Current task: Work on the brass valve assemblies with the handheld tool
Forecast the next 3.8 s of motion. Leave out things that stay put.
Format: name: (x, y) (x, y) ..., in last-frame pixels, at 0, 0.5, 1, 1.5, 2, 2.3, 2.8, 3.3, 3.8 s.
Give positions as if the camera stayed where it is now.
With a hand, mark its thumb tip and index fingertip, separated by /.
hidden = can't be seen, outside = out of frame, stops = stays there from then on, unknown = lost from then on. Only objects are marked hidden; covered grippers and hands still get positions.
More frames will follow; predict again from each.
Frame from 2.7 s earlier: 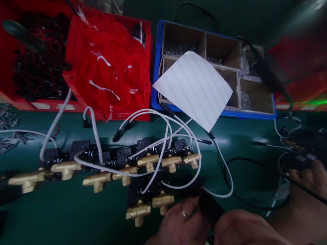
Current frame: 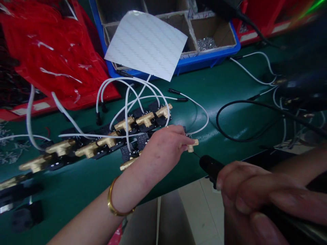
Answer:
black electric screwdriver: (258, 208) (252, 204) (247, 200) (243, 197) (249, 201) (246, 199) (233, 188) (233, 189) (244, 206)

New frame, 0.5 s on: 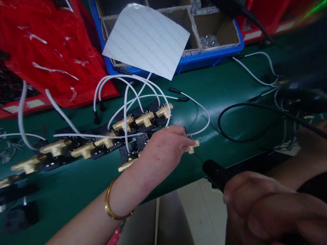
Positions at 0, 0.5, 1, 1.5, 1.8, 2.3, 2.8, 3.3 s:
black electric screwdriver: (259, 212) (253, 208) (248, 204) (249, 204) (248, 202) (241, 197) (240, 199) (254, 219)

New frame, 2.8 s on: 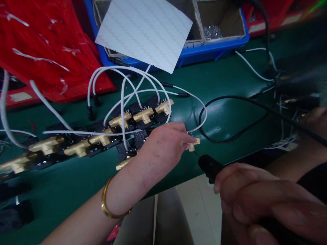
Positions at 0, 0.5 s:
black electric screwdriver: (250, 203) (268, 227)
right hand: (244, 212)/(278, 219) (222, 211)/(253, 210)

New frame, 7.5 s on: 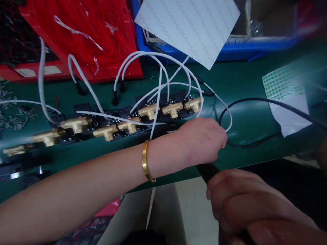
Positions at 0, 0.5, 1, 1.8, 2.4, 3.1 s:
black electric screwdriver: (232, 208) hidden (267, 201) (216, 157) (223, 168) (256, 160)
brass valve assembly with white cable: (221, 146) (216, 148) (225, 152) (207, 146) (214, 155) (254, 143)
brass valve assembly with white cable: hidden hidden (176, 150) (174, 142) (187, 152) (226, 139)
brass valve assembly with white cable: (145, 137) (145, 137) (149, 143) (153, 149) (171, 163) (210, 144)
left hand: (211, 148)/(217, 152) (209, 147)/(222, 149) (176, 157)/(181, 143) (145, 156)/(151, 133) (171, 169)/(179, 145) (212, 153)/(220, 133)
right hand: (220, 224)/(238, 211) (245, 229)/(283, 217) (254, 182)/(247, 172) (206, 142)/(207, 142) (214, 152)/(214, 154) (249, 142)/(245, 148)

